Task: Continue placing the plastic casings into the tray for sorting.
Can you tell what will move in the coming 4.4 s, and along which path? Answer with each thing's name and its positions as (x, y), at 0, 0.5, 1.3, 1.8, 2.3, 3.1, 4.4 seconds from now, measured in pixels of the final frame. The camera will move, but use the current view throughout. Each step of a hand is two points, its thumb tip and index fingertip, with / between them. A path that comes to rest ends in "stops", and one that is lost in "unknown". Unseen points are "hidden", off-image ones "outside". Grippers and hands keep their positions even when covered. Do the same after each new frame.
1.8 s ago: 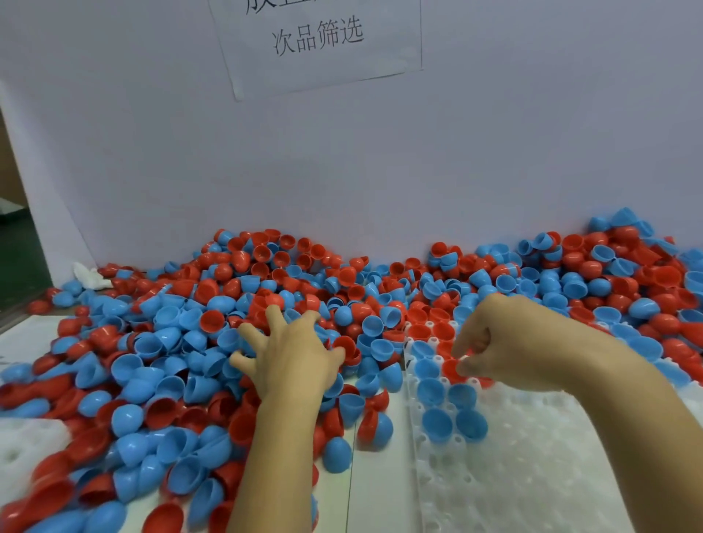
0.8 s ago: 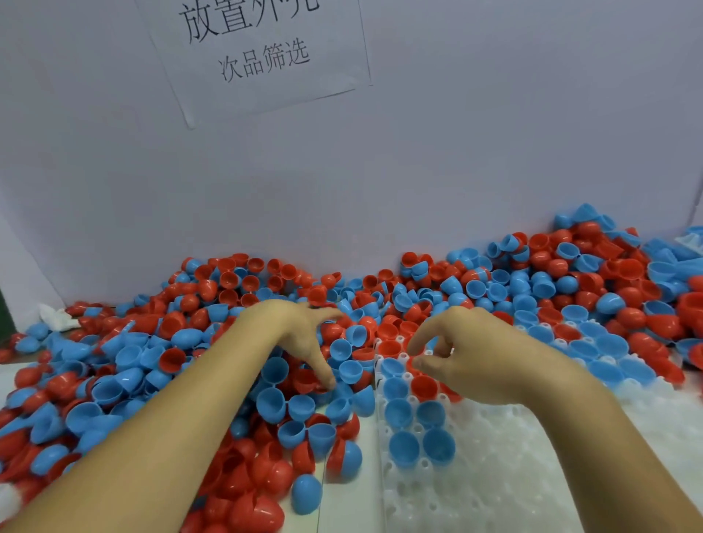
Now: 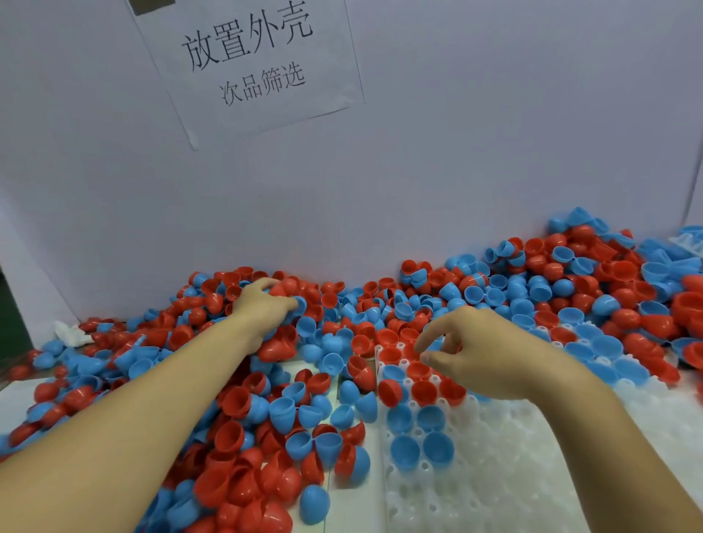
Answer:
handful of red and blue casings: (285, 310) (283, 356) (310, 360) (322, 388) (318, 416) (330, 395) (325, 389)
pair of blue casings: hidden hidden (319, 340) (322, 352) (421, 343) (465, 403) hidden
left hand: (296, 305)/(288, 287) (273, 326)/(287, 325) (309, 336)/(286, 322) (332, 349)/(314, 337) (308, 380)/(311, 366) (324, 345)/(326, 340) (314, 343)/(294, 333)
right hand: (415, 348)/(405, 346) (371, 344)/(359, 347) (312, 335)/(326, 323) (337, 337)/(342, 361) (426, 339)/(423, 345) (473, 396)/(454, 392) (387, 365)/(384, 368)

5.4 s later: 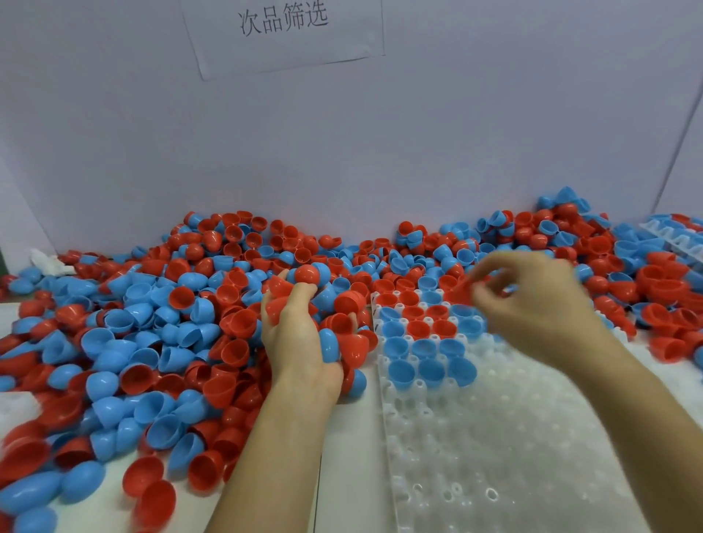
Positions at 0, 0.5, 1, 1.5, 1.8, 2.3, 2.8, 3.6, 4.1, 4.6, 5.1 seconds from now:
handful of red and blue casings: (328, 315) (335, 314) (362, 316) (349, 315) (339, 314) (351, 317) (361, 323) (337, 324) (335, 319) (333, 320) (340, 324)
red plastic casing: (461, 293) (234, 202) hidden hidden hidden hidden hidden hidden hidden hidden hidden
pair of red casings: hidden hidden (403, 307) (396, 298) (408, 281) (409, 271) (400, 305) (491, 359) stops
red plastic casing: hidden hidden hidden hidden (397, 342) (397, 342) (397, 342) (397, 342) (394, 341) (582, 277) hidden
left hand: (322, 269)/(321, 275) (334, 273)/(331, 276) (372, 281)/(378, 273) (352, 279)/(366, 276) (338, 278)/(353, 279) (353, 279)/(359, 274) (365, 287)/(358, 265) (337, 282)/(349, 288) (332, 281)/(338, 284) (333, 281)/(344, 283) (337, 282)/(344, 281)
right hand: (471, 285)/(457, 286) (394, 298)/(385, 213) (396, 298)/(393, 293) (398, 306)/(399, 288) (424, 266)/(415, 269) (425, 263)/(407, 282) (389, 309)/(392, 284) (484, 357)/(468, 350) (386, 329)/(386, 316) (569, 278)/(569, 268) (405, 300)/(383, 284)

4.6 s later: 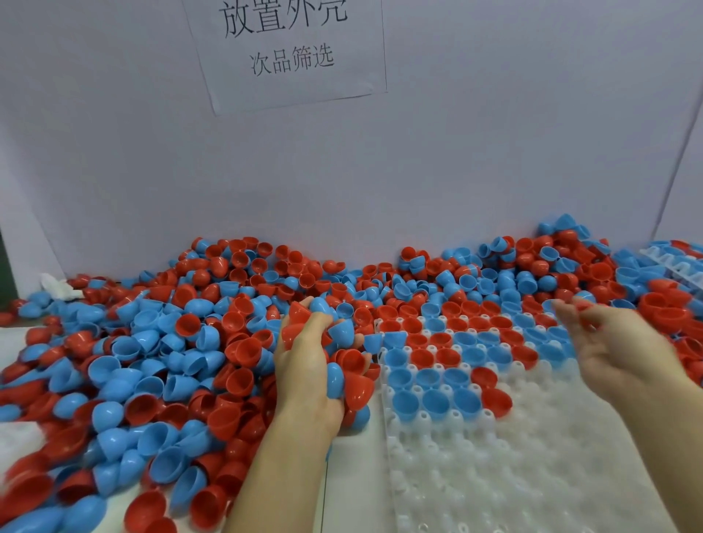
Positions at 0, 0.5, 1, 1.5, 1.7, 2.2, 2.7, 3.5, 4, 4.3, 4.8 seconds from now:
handful of red and blue casings: (336, 349) (343, 354) (371, 364) (363, 358) (363, 361) (366, 362) (365, 360) (387, 369) (381, 369) (383, 371) (375, 369)
pair of blue casings: hidden hidden (393, 353) (392, 343) (396, 349) (484, 334) (519, 388) hidden hidden hidden hidden
pair of blue casings: hidden hidden hidden hidden hidden hidden hidden (423, 318) (402, 308) (405, 306) (431, 316)
left hand: (336, 310)/(347, 313) (340, 311)/(347, 310) (387, 313)/(398, 304) (367, 312)/(380, 316) (365, 311)/(379, 318) (373, 314)/(381, 310) (374, 312)/(382, 310) (406, 318)/(427, 320) (397, 316)/(415, 323) (397, 309)/(408, 320) (388, 315)/(399, 328)
right hand: (569, 308)/(569, 297) (408, 332)/(385, 316) (390, 347)/(386, 343) (389, 354)/(395, 349) (393, 342)/(396, 364) (475, 335)/(473, 331) (519, 388)/(497, 372) (419, 318)/(411, 303) (402, 315)/(408, 317) (399, 313)/(411, 310) (434, 330)/(422, 306)

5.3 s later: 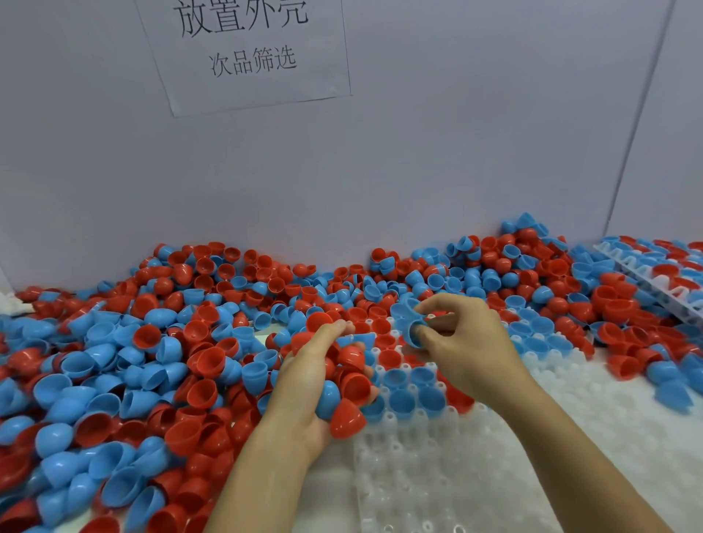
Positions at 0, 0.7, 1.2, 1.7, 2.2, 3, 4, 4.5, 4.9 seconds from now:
handful of red and blue casings: (339, 376) (334, 374) (337, 373) (344, 372) (330, 365) (342, 373) stops
pair of blue casings: (410, 323) (511, 381) stops
red plastic casing: hidden hidden hidden (365, 349) (536, 261) hidden hidden hidden hidden
pair of red casings: hidden hidden hidden hidden hidden (366, 330) (377, 320) (371, 331) (374, 348)
left hand: (353, 320)/(363, 335) (346, 320)/(353, 327) (348, 317)/(355, 321) (363, 317)/(373, 326) (340, 318)/(342, 329) (354, 318)/(376, 332) (358, 303)/(381, 322) (361, 305)/(369, 323) (371, 310)/(378, 326)
right hand: (411, 327)/(407, 313) (519, 377)/(495, 373) (471, 327)/(452, 323) (359, 331)/(353, 334) (519, 266)/(522, 258) (378, 310)/(368, 303) (389, 300)/(376, 296) (377, 324)/(370, 300) (367, 344)/(356, 326)

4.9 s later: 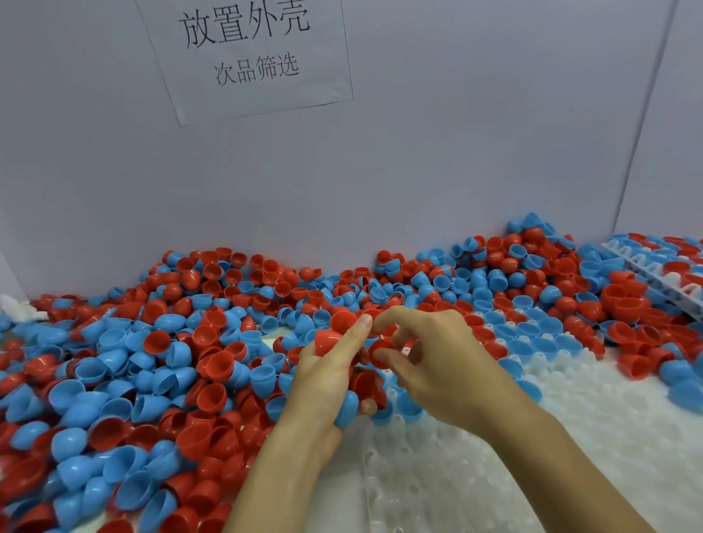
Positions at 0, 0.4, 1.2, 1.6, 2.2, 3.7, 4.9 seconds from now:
handful of red and blue casings: (354, 374) (351, 373) (346, 371) (334, 364) (336, 371) (346, 356) (342, 356)
pair of red casings: (380, 349) (525, 332) (546, 379) stops
pair of red casings: hidden hidden hidden (357, 365) (390, 334) (436, 323) (573, 375)
left hand: (377, 312)/(384, 328) (365, 310)/(381, 328) (356, 308)/(372, 327) (341, 306)/(360, 315) (357, 317)/(366, 329) (380, 335)/(387, 325) (371, 334)/(382, 328)
right hand: (374, 346)/(362, 328) (521, 327)/(508, 324) (558, 374)/(517, 361) (363, 373)/(362, 349) (394, 328)/(392, 331) (430, 318)/(434, 335) (589, 370)/(559, 356)

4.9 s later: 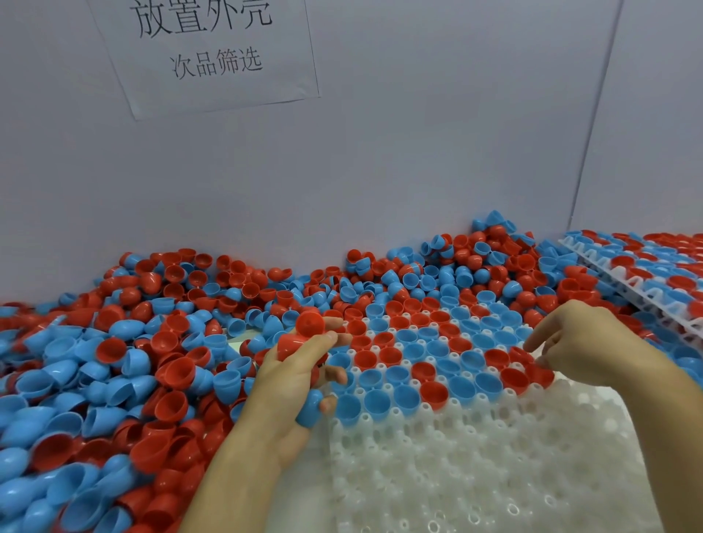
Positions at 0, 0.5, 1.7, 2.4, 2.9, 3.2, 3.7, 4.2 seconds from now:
handful of red and blue casings: (308, 357) (308, 359) (319, 373) (325, 376) (310, 376) stops
pair of red casings: hidden hidden (369, 326) (393, 312) (557, 348) (557, 353) (554, 362) hidden
left hand: (337, 334)/(348, 328) (337, 336)/(347, 329) (360, 333)/(365, 324) (374, 335)/(368, 318) (346, 331)/(344, 336) (343, 328)/(342, 331) (341, 327)/(342, 330) (342, 328)/(339, 338)
right hand: (546, 360)/(519, 348) (522, 353)/(513, 348) (379, 306)/(376, 292) (394, 310)/(390, 305) (563, 347)/(548, 338) (568, 351)/(545, 338) (557, 356)/(539, 347) (521, 343)/(504, 340)

